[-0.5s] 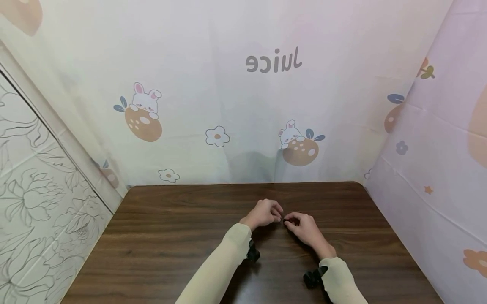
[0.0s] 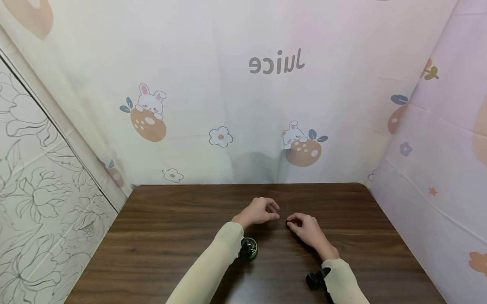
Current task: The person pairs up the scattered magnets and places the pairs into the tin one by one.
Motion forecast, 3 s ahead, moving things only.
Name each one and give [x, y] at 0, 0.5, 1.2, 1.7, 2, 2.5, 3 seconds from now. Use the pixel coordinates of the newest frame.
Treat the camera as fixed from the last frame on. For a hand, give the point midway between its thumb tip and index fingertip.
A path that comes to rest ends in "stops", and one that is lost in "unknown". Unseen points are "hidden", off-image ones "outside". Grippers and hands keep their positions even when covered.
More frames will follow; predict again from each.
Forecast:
small black magnet pair: [287, 222] [287, 222] [288, 222] [287, 223] [287, 223] [277, 226] [260, 232]
left hand: [286, 214] [269, 210] [253, 228] [258, 244] [260, 248] stops
right hand: [295, 223] [295, 224] [296, 224] [296, 225] [295, 226] [285, 228] [268, 235]

